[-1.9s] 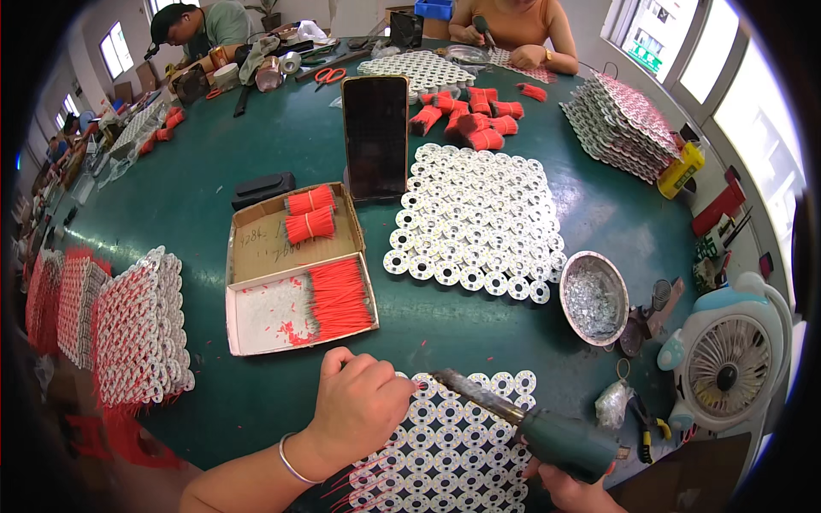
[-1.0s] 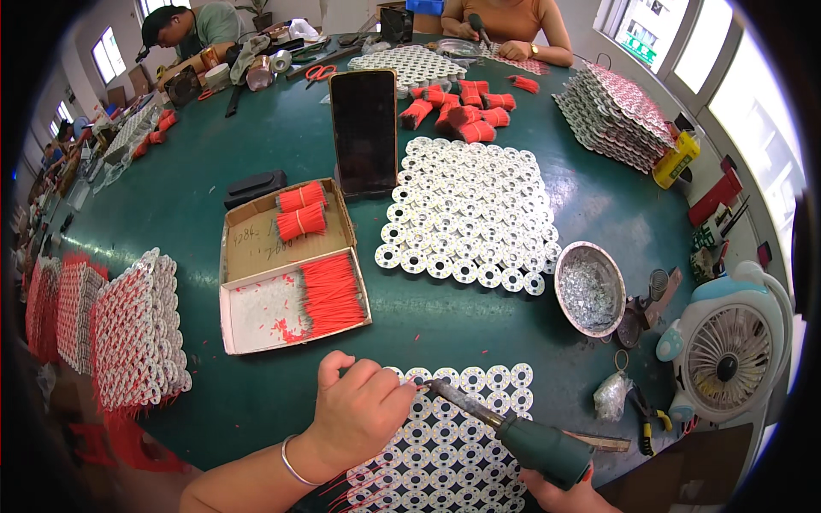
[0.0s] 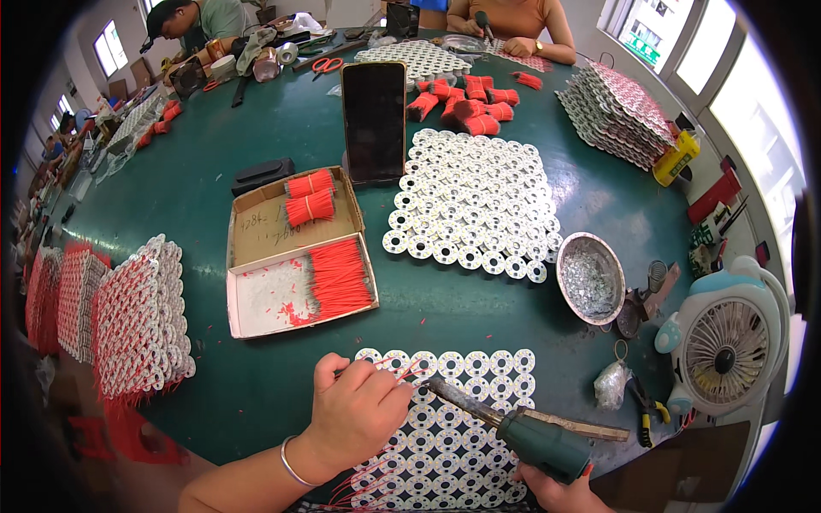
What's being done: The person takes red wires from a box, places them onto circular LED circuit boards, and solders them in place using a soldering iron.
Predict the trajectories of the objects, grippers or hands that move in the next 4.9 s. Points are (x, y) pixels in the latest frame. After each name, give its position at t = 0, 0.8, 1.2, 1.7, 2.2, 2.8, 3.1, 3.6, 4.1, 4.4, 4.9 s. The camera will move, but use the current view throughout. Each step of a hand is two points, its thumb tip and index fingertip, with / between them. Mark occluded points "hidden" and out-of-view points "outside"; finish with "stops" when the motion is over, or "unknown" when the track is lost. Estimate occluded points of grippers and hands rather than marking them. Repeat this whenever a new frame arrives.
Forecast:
green soldering gun: (523, 432) (581, 416) (564, 418) (563, 417) (570, 417) (566, 442) (548, 449) (533, 448) (528, 450) (547, 447) (525, 458)
few thin red wires: (416, 383) (390, 379) stops
bunch of thin red wires: hidden hidden (352, 265) (349, 262) (330, 336) (416, 412) (418, 405) (419, 404) (421, 404) (414, 409) (413, 419)
left hand: (396, 398)/(404, 393) (367, 335)/(366, 330) (346, 274)/(343, 269) (341, 268)/(346, 258) (323, 341)/(327, 331) (397, 413)/(415, 401) (399, 415)/(413, 408) (407, 415)/(413, 410) (406, 414)/(414, 410) (393, 420)/(406, 411) (392, 430)/(404, 424)
right hand: (518, 466)/(519, 442) (562, 450)/(552, 423) (546, 454)/(546, 427) (552, 463)/(555, 420) (556, 458)/(561, 415) (553, 473)/(552, 445) (535, 484)/(537, 459) (522, 481)/(526, 459) (521, 479)/(525, 456) (524, 484)/(526, 465) (517, 492)/(520, 469)

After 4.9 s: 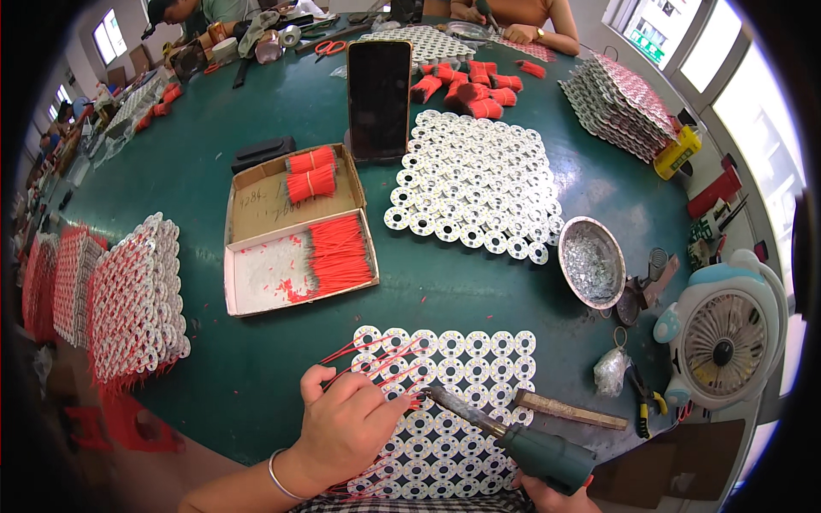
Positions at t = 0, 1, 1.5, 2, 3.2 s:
green soldering gun: (523, 444) (536, 470) (523, 469) (531, 475) (502, 484)
bunch of thin red wires: (412, 401) (422, 418) (419, 407) (418, 404) (411, 422)
left hand: (391, 412)/(403, 405) (397, 429)/(409, 421) (400, 419)/(410, 411) (396, 420)/(408, 411) (392, 434)/(402, 424)
right hand: (516, 478)/(519, 456) (507, 500)/(510, 480) (492, 505)/(514, 469) (491, 507)/(504, 476) (475, 507)/(494, 479)

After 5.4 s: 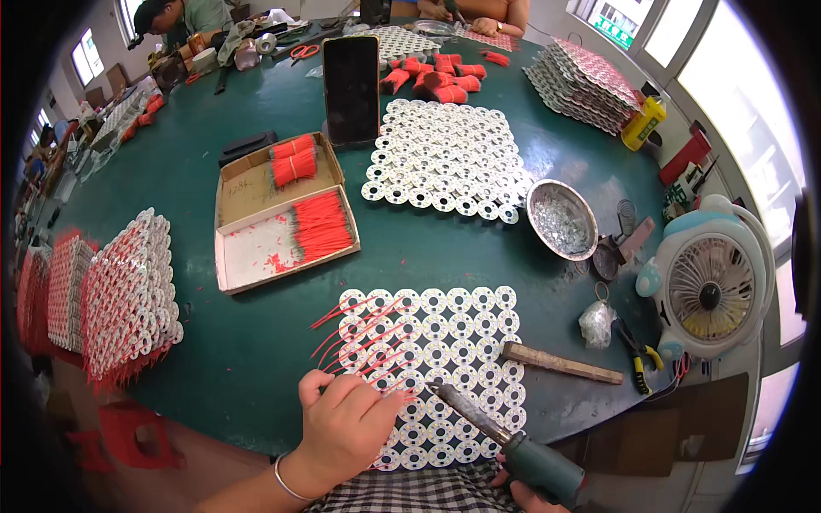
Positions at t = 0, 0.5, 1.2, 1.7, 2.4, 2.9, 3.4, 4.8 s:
green soldering gun: (522, 454) (515, 450) (510, 454) (524, 450) (509, 463) (544, 456) (525, 463) (519, 468)
bunch of thin red wires: (407, 396) (409, 393) (409, 393) (408, 418) (406, 413) (414, 434) (414, 418) (408, 431)
left hand: (387, 408)/(400, 401) (388, 407)/(402, 396) (391, 405)/(402, 397) (387, 430)/(397, 420) (391, 425)/(398, 413) (388, 440)/(402, 429) (396, 433)/(409, 421) (394, 447)/(402, 436)

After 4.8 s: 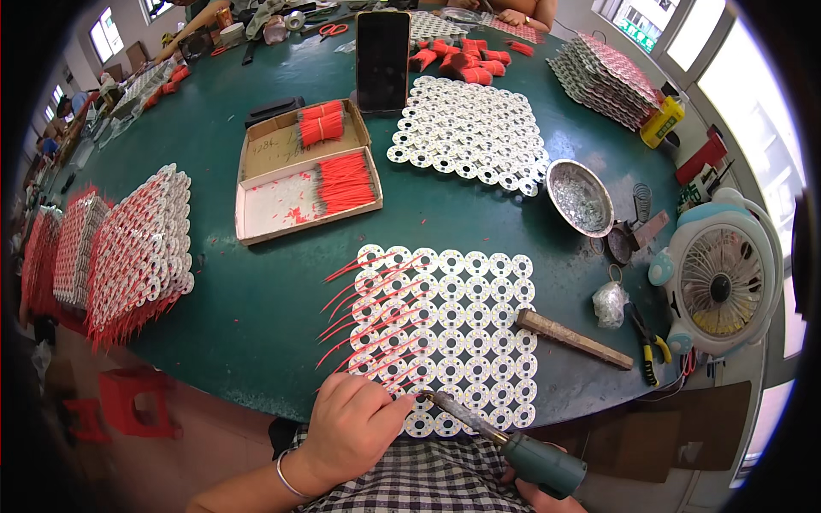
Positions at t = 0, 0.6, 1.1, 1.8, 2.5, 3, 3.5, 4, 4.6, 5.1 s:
green soldering gun: (522, 451) (545, 451) (528, 455) (607, 401) (610, 369) (607, 368) (608, 365) (619, 386) (541, 470) (525, 474)
bunch of thin red wires: hidden hidden hidden hidden (348, 177) (357, 173) (338, 193) (361, 349) (415, 427) (415, 426)
left hand: (399, 414)/(408, 402) (401, 414)/(410, 401) (405, 420)/(414, 409) (401, 421)/(412, 410) (349, 189)/(344, 181) (346, 185)/(348, 186) (329, 198)/(337, 190) (353, 365)/(363, 349) (391, 435)/(403, 431) (395, 434)/(403, 429)
right hand: (506, 475)/(514, 449) (510, 478)/(518, 452) (512, 478)/(519, 453) (591, 444)/(584, 396) (596, 407)/(589, 366) (595, 404)/(592, 362) (602, 408)/(596, 362) (607, 432)/(600, 383) (519, 496)/(527, 465) (509, 492)/(515, 464)

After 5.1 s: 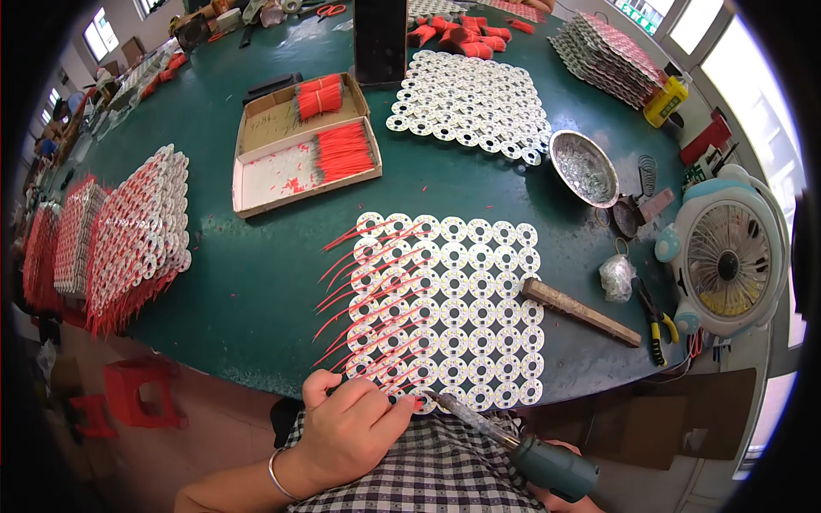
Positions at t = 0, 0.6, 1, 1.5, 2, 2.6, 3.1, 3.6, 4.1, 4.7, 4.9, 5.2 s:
green soldering gun: (531, 455) (525, 458) (556, 442) (533, 458) (527, 461) (565, 436) (624, 309) (557, 299) (544, 304) (539, 309) (576, 301) (584, 303)
bunch of thin red wires: (417, 404) (418, 401) (414, 399) (421, 411) (422, 409) (422, 411) (438, 273) (441, 246) (443, 250) (442, 250) (441, 251) (449, 248)
left hand: (397, 413)/(405, 407) (400, 411)/(406, 405) (391, 411)/(404, 400) (408, 423)/(412, 415) (410, 421)/(409, 415) (397, 414)/(412, 405) (416, 279)/(430, 269) (422, 258)/(435, 249) (421, 263)/(436, 251) (421, 263)/(436, 250) (423, 263)/(438, 251) (429, 256)/(445, 243)
right hand: (515, 475)/(521, 445) (510, 480)/(519, 444) (524, 473)/(528, 450) (519, 479)/(526, 450) (515, 478)/(523, 447) (535, 466)/(536, 437) (624, 340)/(629, 312) (556, 330)/(553, 302) (545, 338)/(546, 312) (538, 345)/(546, 311) (565, 335)/(561, 311) (575, 340)/(565, 325)

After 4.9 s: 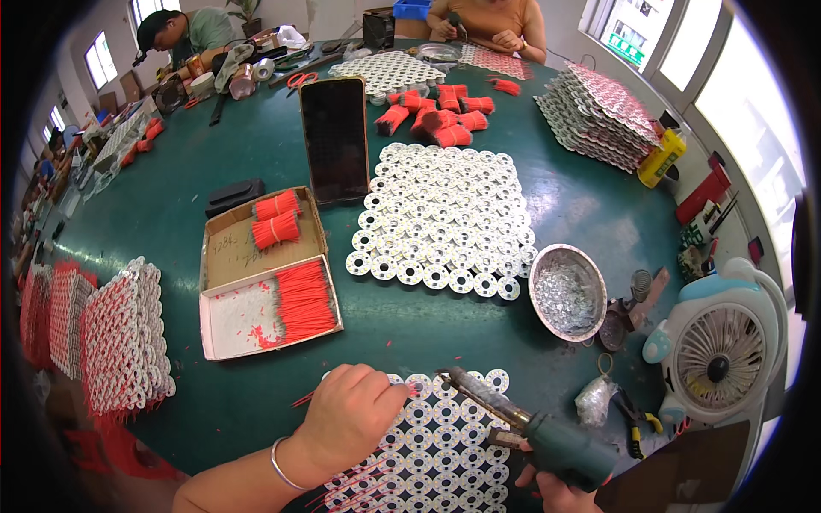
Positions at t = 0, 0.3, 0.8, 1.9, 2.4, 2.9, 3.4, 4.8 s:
green soldering gun: (545, 435) (555, 432) (522, 442) (522, 459) (508, 463) (530, 464) (517, 468) (513, 486)
bunch of thin red wires: (409, 392) (415, 398) (420, 400) (410, 416) (410, 414) (411, 419) (419, 421) (412, 435)
left hand: (392, 402)/(405, 395) (395, 404)/(409, 396) (409, 408)/(412, 401) (393, 424)/(404, 418) (394, 425)/(404, 417) (395, 427)/(406, 421) (409, 431)/(409, 426) (394, 447)/(406, 440)
right hand: (530, 467)/(528, 444) (540, 470)/(534, 452) (517, 475)/(518, 449) (515, 488)/(518, 466) (503, 493)/(512, 465) (504, 502)/(523, 463) (511, 499)/(521, 476) (504, 512)/(510, 494)

